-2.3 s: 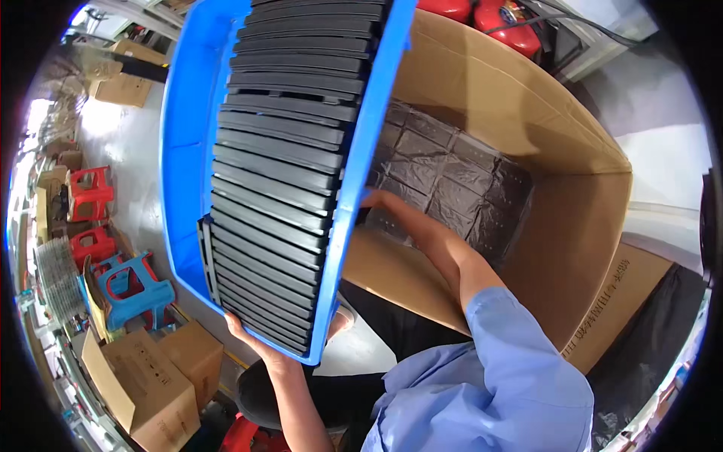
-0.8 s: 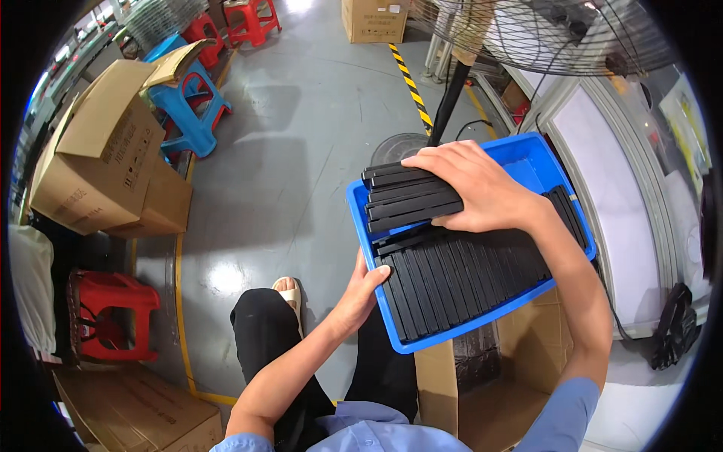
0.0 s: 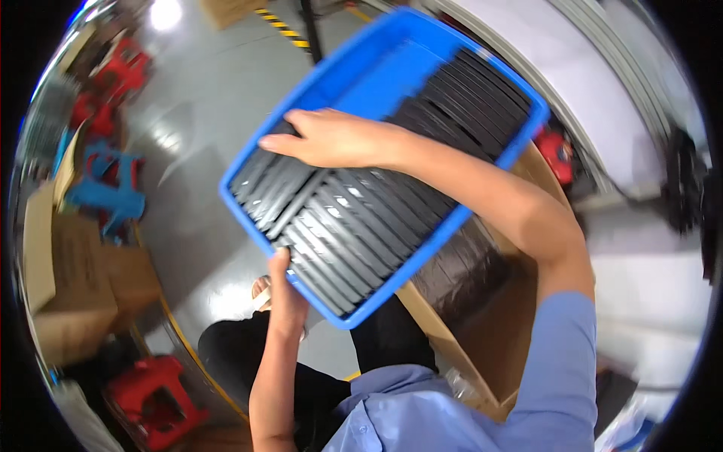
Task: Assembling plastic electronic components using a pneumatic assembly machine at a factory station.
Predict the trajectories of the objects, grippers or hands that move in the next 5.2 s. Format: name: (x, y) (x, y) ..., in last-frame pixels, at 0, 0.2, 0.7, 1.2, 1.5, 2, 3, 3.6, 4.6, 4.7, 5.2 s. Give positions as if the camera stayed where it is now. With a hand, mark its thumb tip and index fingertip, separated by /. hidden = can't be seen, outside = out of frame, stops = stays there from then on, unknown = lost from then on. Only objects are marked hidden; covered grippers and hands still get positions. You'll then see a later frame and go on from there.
blue plastic bin: (382, 164) (355, 160) (346, 124) (355, 120) (351, 118) (343, 123) (332, 126) (327, 117) (323, 111) (322, 110) (323, 117)
stack of black plastic covers: (271, 181) (259, 167) (236, 157) (260, 139) (260, 137) (242, 149) (228, 163) (228, 159) stops
clear plastic sheet: (458, 271) (458, 271) (423, 235) (462, 228) (664, 254) (630, 404) hidden hidden hidden hidden hidden
stack of black plastic covers: hidden hidden hidden (523, 246) (523, 246) (523, 246) (481, 247) stops
left hand: (276, 249)/(299, 235) (263, 243)/(285, 231) (238, 233)/(259, 214) (251, 212)/(274, 201) (257, 209)/(269, 192) (243, 220)/(266, 206) (235, 236)/(259, 222) (230, 234)/(252, 219) stops
right hand: (266, 148)/(295, 133) (453, 44)/(430, 28) (411, 258)/(438, 236) (498, 222)/(494, 222) (677, 338)/(682, 328) (635, 366)/(633, 367) (480, 253)/(491, 241) (474, 252)/(491, 241) (482, 251)/(493, 239) stops

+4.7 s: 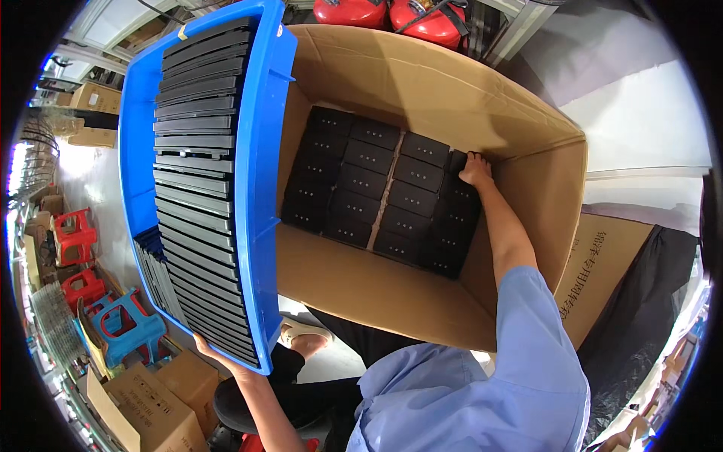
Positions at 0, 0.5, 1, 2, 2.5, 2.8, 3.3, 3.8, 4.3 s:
blue plastic bin: (195, 181) (201, 186) (197, 182) (218, 186) (218, 197) (218, 203) (223, 207) (219, 213) (220, 216)
stack of black plastic covers: (462, 164) (464, 166) (460, 176) (454, 194) (452, 214) (446, 218) (449, 241) (445, 246) (443, 257)
right hand: (463, 174)/(469, 154) (464, 175)/(473, 157) (466, 181)/(468, 166) (465, 210)/(465, 187) (462, 231)/(461, 200) (458, 236)/(461, 195) (461, 257)/(455, 234) (454, 260)/(456, 221) (455, 269)/(446, 257)

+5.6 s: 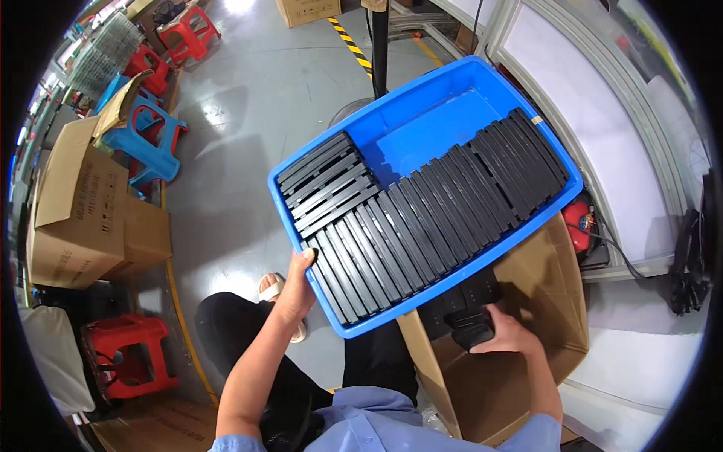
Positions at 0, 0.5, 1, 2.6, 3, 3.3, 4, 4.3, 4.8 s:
blue plastic bin: (427, 194) (415, 198) (410, 202) (424, 189) (406, 180) (404, 183) (423, 200) stops
stack of black plastic covers: (321, 175) (320, 177) (321, 181) (313, 172) (294, 160) (292, 161) (322, 181) (327, 177) (330, 182)
stack of black plastic covers: (470, 327) (437, 129) (402, 152) (403, 141) (377, 128) (374, 128) (416, 150) stops
thin stack of black plastic covers: (479, 278) (479, 278) (479, 278) (489, 282) (483, 277) (462, 287) (504, 282) (617, 270) (401, 112)
left hand: (305, 248)/(324, 238) (307, 247)/(323, 229) (311, 251)/(316, 225) (291, 250)/(311, 244) (280, 236)/(301, 227) (278, 236)/(296, 226) (309, 256)/(324, 243) (313, 253)/(326, 237) (321, 257)/(322, 229)
right hand: (476, 351)/(483, 312) (484, 159)/(458, 74) (406, 189)/(383, 131) (505, 294)/(494, 292) (484, 287)/(490, 286) (465, 296)/(474, 289) (501, 297)/(512, 282) (598, 288)/(608, 258) (439, 105)/(408, 88)

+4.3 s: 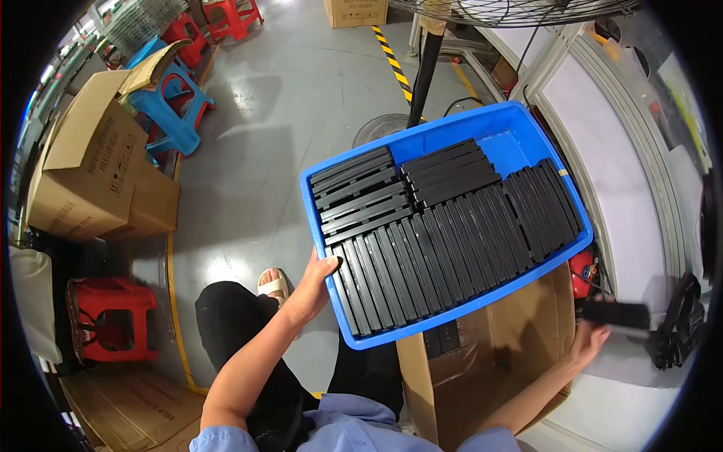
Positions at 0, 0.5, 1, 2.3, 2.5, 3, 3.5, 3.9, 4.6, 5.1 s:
blue plastic bin: (447, 226) (451, 225) (449, 229) (425, 198) (425, 200) (422, 192) (425, 194) (427, 193) (425, 198) (426, 189)
stack of black plastic covers: (357, 184) (359, 190) (362, 188) (330, 159) (332, 159) (330, 153) (332, 157) (330, 159) (332, 161) (338, 152)
stack of black plastic covers: (451, 173) (453, 174) (451, 176) (412, 143) (412, 144) (410, 137) (412, 138) (412, 140) (415, 146) (415, 138)
thin stack of black plastic covers: (613, 314) (442, 135) (435, 143) (383, 112) (384, 113) (381, 106) (382, 106) (382, 109) (386, 115) (386, 107)
stack of black plastic covers: hidden hidden hidden (439, 314) (440, 317) (418, 324) (397, 331) (401, 334) (433, 300) (419, 281)
left hand: (333, 256)/(344, 242) (340, 260)/(342, 234) (339, 260)/(342, 236) (300, 222)/(320, 218) (301, 222)/(320, 218) (302, 219)/(316, 216) (302, 219)/(317, 218) (301, 222)/(319, 218) (301, 223)/(320, 219) (306, 214)/(324, 212)
right hand: (593, 329)/(606, 302) (479, 135)/(454, 114) (453, 133)/(463, 107) (436, 323)/(452, 319) (437, 324)/(444, 324) (414, 333)/(434, 326) (392, 338)/(411, 327) (396, 340)/(408, 324) (432, 298)/(447, 286) (411, 289)/(422, 278)

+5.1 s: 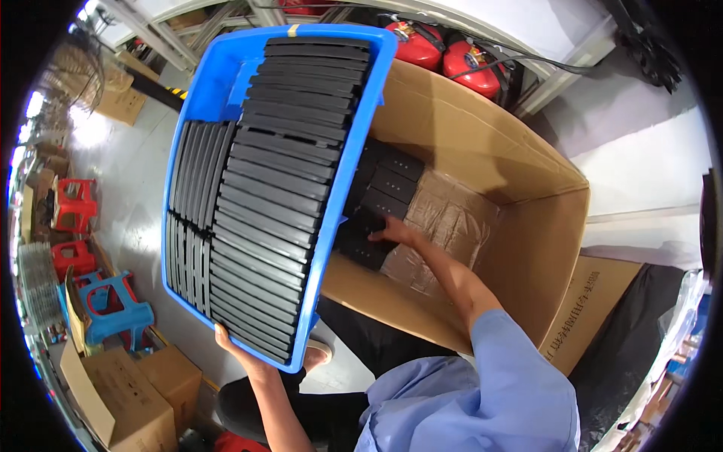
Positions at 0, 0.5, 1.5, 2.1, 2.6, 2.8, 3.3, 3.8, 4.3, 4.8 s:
blue plastic bin: (265, 190) (218, 177) (242, 187) (248, 199) (256, 197) (256, 198) (258, 199) (262, 200) (280, 204) (277, 201)
stack of black plastic covers: (184, 262) (160, 269) (170, 274) (173, 282) (179, 278) (178, 278) (181, 276) (183, 275) (202, 271) (206, 271)
stack of black plastic covers: (210, 175) (166, 188) (184, 189) (187, 195) (197, 188) (197, 189) (203, 186) (204, 185) (233, 179) (233, 178)
thin stack of black plastic covers: (186, 167) (149, 178) (165, 182) (166, 188) (171, 181) (171, 182) (176, 179) (175, 179) (199, 178) (199, 177)
stack of black plastic covers: (371, 225) (384, 161) (395, 181) (377, 193) (379, 195) (367, 207) (372, 233) (387, 235) (526, 86) (169, 88)
left hand: (215, 327)/(230, 299) (195, 332)/(205, 308) (205, 337)/(221, 308) (209, 343)/(223, 316) (211, 341)/(227, 316) (210, 342)/(226, 317) (213, 340)/(228, 313) (216, 340)/(229, 310) (236, 339)/(251, 307) (241, 334)/(256, 301)
right hand: (371, 239)/(371, 219) (375, 165)/(387, 157) (390, 183)/(396, 176) (378, 201)/(388, 177) (384, 208)/(397, 171) (373, 226)/(384, 186) (374, 234)/(370, 202) (392, 249)/(390, 215) (498, 114)/(512, 80) (202, 123)/(173, 45)

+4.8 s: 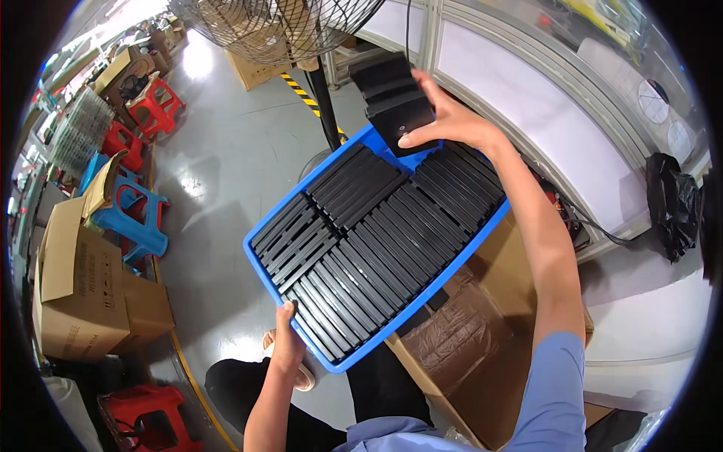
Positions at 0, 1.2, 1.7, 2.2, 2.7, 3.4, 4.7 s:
blue plastic bin: (382, 228) (378, 236) (379, 236) (376, 239) (378, 233) (371, 229) (387, 246)
stack of black plastic covers: (287, 237) (284, 233) (285, 235) (284, 238) (279, 227) (272, 227) (307, 243)
stack of black plastic covers: (361, 190) (359, 193) (360, 194) (359, 195) (349, 187) (337, 185) (374, 201)
thin stack of black plastic covers: (338, 169) (334, 171) (335, 173) (336, 174) (330, 167) (319, 165) (354, 181)
stack of black plastic covers: (394, 102) (386, 131) (388, 142) (394, 151) (390, 141) (374, 134) (414, 160)
small stack of black plastic covers: (437, 299) (437, 299) (437, 299) (437, 299) (437, 299) (424, 289) (558, 185)
left hand: (283, 302)/(304, 289) (279, 302)/(292, 287) (283, 304)/(295, 287) (277, 306)/(298, 294) (274, 296)/(293, 286) (263, 296)/(280, 287) (308, 309)/(305, 281)
right hand: (410, 144)/(407, 75) (372, 135)/(368, 89) (424, 160)/(386, 115) (411, 170)/(388, 127) (542, 167)/(527, 160) (423, 293)/(435, 283) (556, 188)/(569, 173)

